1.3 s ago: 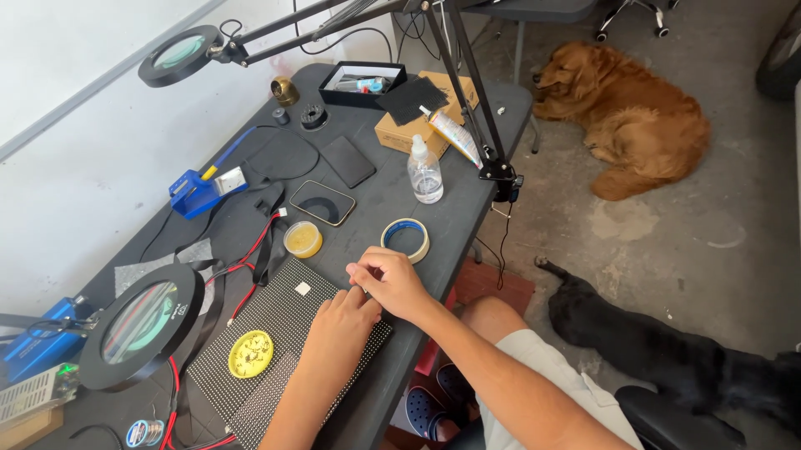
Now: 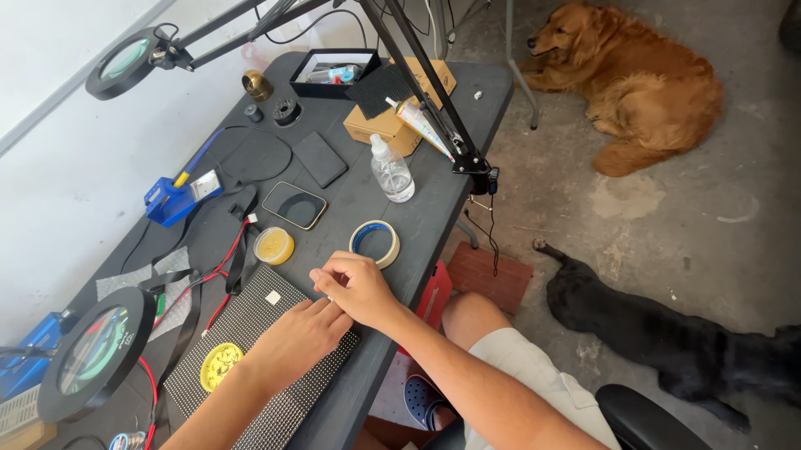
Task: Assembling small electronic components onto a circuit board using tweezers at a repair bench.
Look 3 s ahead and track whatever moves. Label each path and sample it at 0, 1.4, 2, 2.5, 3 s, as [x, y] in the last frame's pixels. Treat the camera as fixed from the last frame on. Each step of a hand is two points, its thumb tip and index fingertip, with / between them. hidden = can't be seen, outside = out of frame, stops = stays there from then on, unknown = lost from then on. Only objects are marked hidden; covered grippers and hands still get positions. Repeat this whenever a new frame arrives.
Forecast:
left hand: [324, 326]/[337, 326] [176, 374]/[166, 382] [274, 357]/[272, 349] [308, 338]/[302, 342] [315, 332]/[303, 340]
right hand: [314, 272]/[319, 290] [300, 283]/[306, 298] [291, 289]/[298, 303] [306, 329]/[316, 323] [316, 322]/[328, 322]

